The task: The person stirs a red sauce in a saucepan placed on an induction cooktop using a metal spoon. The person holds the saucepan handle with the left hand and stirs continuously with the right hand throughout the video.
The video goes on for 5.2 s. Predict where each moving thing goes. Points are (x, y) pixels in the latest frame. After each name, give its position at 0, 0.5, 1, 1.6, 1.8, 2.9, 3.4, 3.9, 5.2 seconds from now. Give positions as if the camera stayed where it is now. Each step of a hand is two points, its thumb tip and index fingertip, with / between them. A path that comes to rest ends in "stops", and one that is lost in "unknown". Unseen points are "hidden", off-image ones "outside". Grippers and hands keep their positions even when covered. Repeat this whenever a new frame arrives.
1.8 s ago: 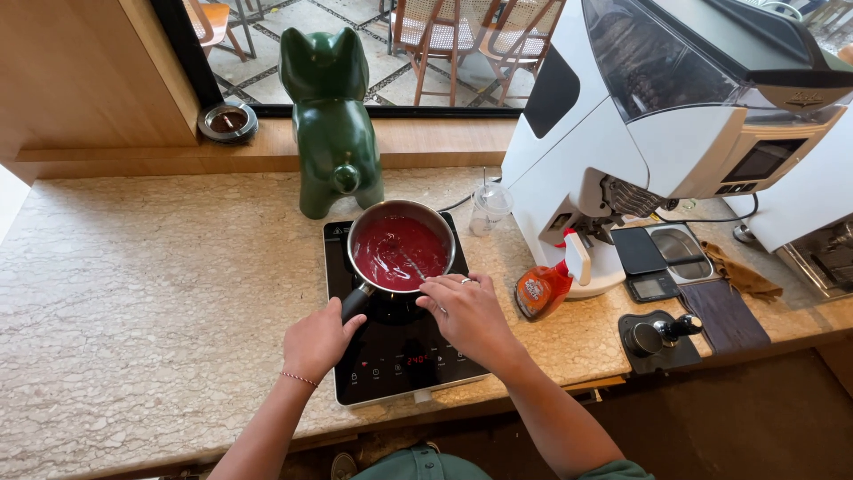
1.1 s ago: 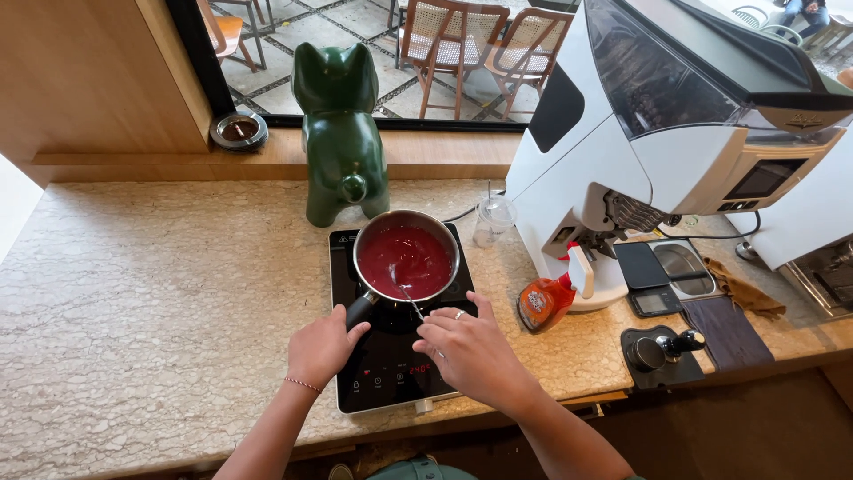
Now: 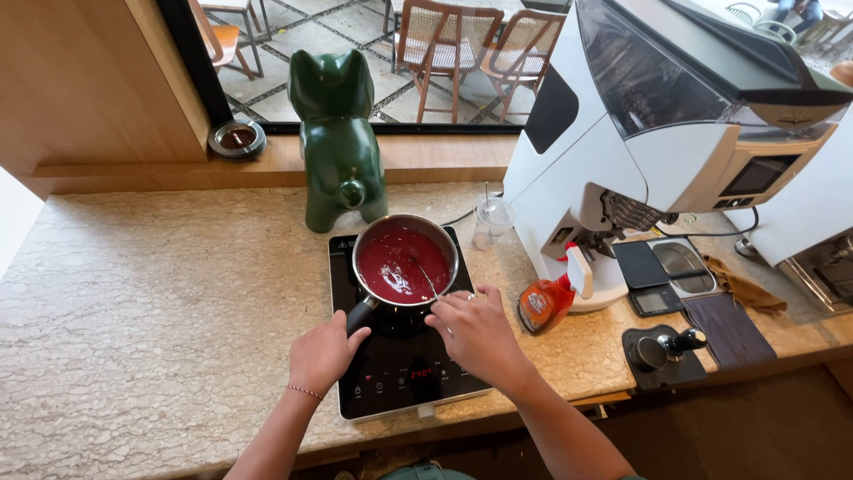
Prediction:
long twisted metal bar spoon: (433, 291) (436, 300) (423, 309) (420, 301) (438, 295) (419, 295) (432, 289) (438, 296) (436, 309)
right hand: (427, 319)/(431, 316) (429, 331)/(434, 330) (420, 350)/(429, 349) (417, 323)/(412, 306) (426, 328)/(437, 331) (417, 314)/(420, 309) (425, 316)/(428, 308) (426, 326)/(439, 333) (423, 340)/(439, 348)

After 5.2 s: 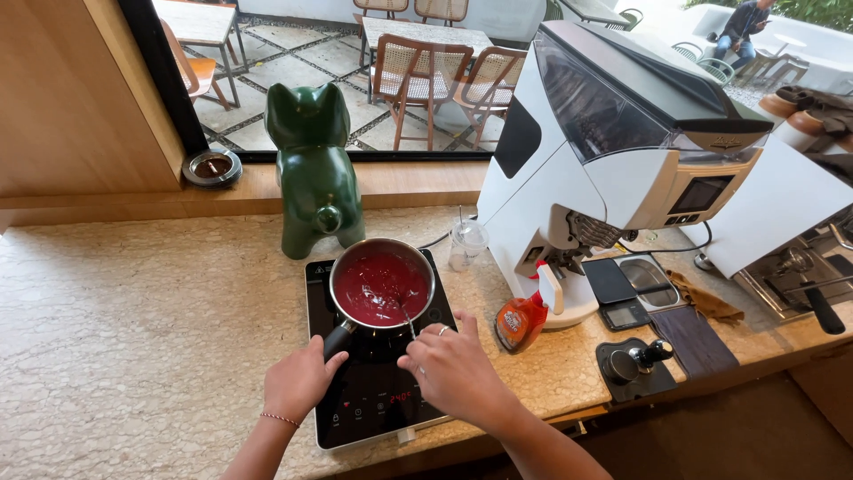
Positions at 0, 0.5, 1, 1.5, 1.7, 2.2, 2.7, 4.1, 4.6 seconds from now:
long twisted metal bar spoon: (412, 329) (397, 339) (393, 324) (397, 314) (406, 330) (394, 337) (392, 330) (414, 322) (404, 269)
right hand: (399, 361)/(416, 368) (391, 369)/(406, 372) (390, 346)/(389, 339) (392, 334)/(399, 333) (394, 364)/(418, 375) (389, 373)/(409, 381) (387, 356)/(398, 357) (418, 324)/(427, 336) (408, 261)/(416, 269)

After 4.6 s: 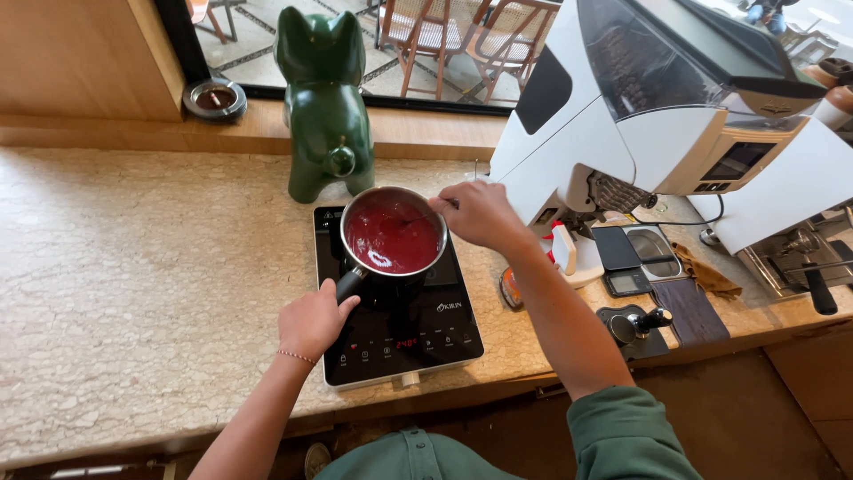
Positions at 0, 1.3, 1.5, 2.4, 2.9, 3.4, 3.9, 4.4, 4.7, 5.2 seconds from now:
long twisted metal bar spoon: (426, 211) (464, 236) (472, 231) (451, 242) (479, 214) (459, 235) (455, 244) (482, 218) (484, 223) (457, 248)
left hand: (356, 297)/(331, 306) (361, 295)/(332, 305) (368, 295)/(338, 304) (370, 289)/(337, 301) (371, 287)/(340, 300) (371, 285)/(341, 302) (372, 283)/(342, 304) (372, 283)/(344, 304) (372, 282)/(345, 303) (369, 296)/(340, 307)
right hand: (432, 203)/(438, 213) (497, 237)/(487, 238) (503, 237)/(490, 239) (499, 242)/(482, 247) (517, 226)/(503, 225) (490, 251)/(478, 250) (489, 245)/(473, 249) (526, 229)/(510, 230) (515, 230)/(501, 232) (476, 276)/(474, 267)

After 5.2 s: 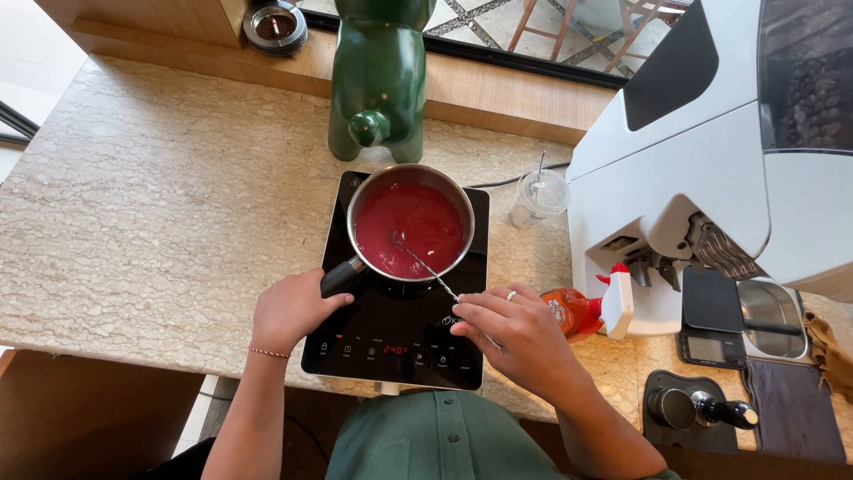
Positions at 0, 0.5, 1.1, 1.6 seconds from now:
long twisted metal bar spoon: (443, 284) (465, 242) (457, 239) (464, 233)
right hand: (453, 328)/(457, 314) (506, 250)/(485, 256) (507, 244)/(485, 250) (521, 245)/(498, 249)

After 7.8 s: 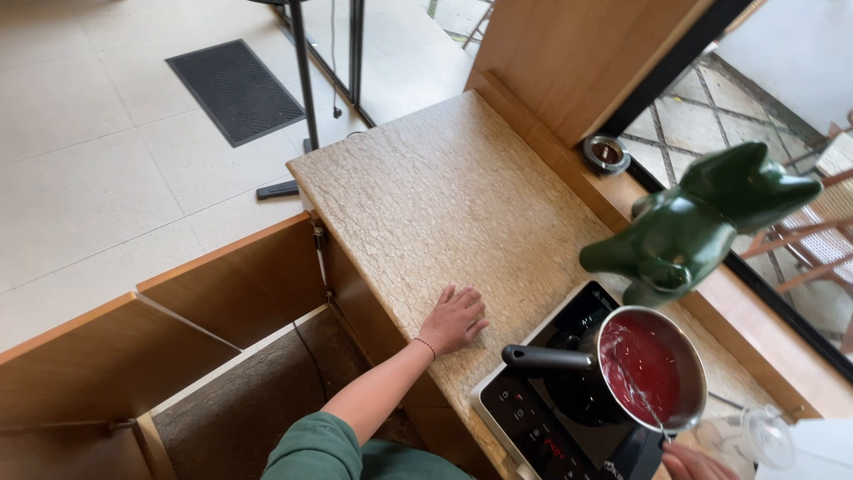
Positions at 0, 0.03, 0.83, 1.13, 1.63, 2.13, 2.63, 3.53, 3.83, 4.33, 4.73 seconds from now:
long twisted metal bar spoon: (653, 413) (658, 410) (680, 424) (664, 427) (691, 423) (691, 454) (674, 452) (776, 402) (719, 366) (738, 366) (758, 396)
right hand: (664, 451)/(667, 441) (664, 451)/(667, 441) (668, 456)/(668, 448) (658, 458)/(653, 447) (675, 450)/(674, 449) (675, 474)/(671, 476) outside/(659, 479) (790, 374)/(778, 397) (742, 340)/(727, 364) (741, 335)/(731, 361) (758, 349)/(760, 384)

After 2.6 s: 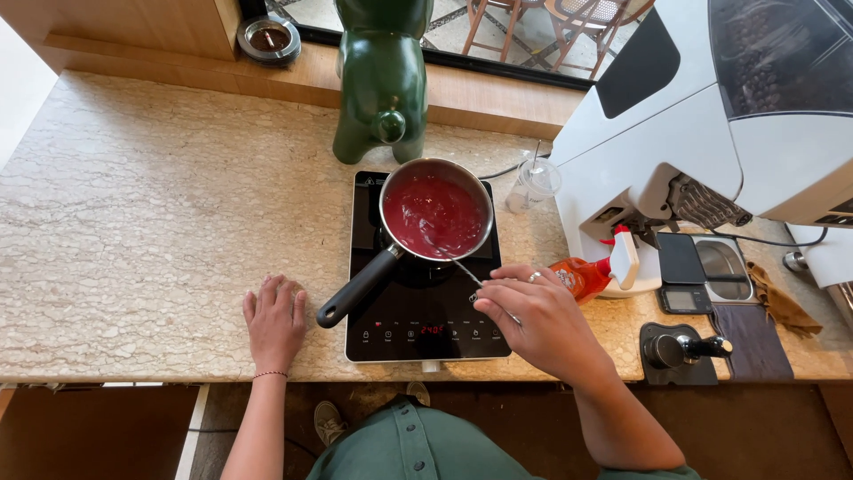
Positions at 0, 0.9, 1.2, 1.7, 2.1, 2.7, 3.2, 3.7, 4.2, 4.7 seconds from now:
long twisted metal bar spoon: (471, 275) (498, 173) (444, 187) (452, 176) (485, 181) (482, 185) (485, 176) (484, 175) (492, 189) (476, 240)
left hand: (305, 291)/(295, 285) (303, 293)/(300, 287) (302, 291)/(301, 286) (302, 291)/(300, 286) (303, 291)/(300, 287) (303, 292)/(300, 286) (302, 293)/(300, 287) (303, 292)/(300, 286) (354, 268)/(352, 266) (398, 278)/(362, 283)
right hand: (480, 302)/(477, 302) (489, 146)/(498, 168) (439, 153)/(448, 179) (433, 151)/(446, 175) (459, 146)/(479, 172) (459, 152)/(477, 179) (462, 141)/(481, 167) (464, 144)/(475, 162) (478, 161)/(497, 189) (468, 260)/(492, 264)

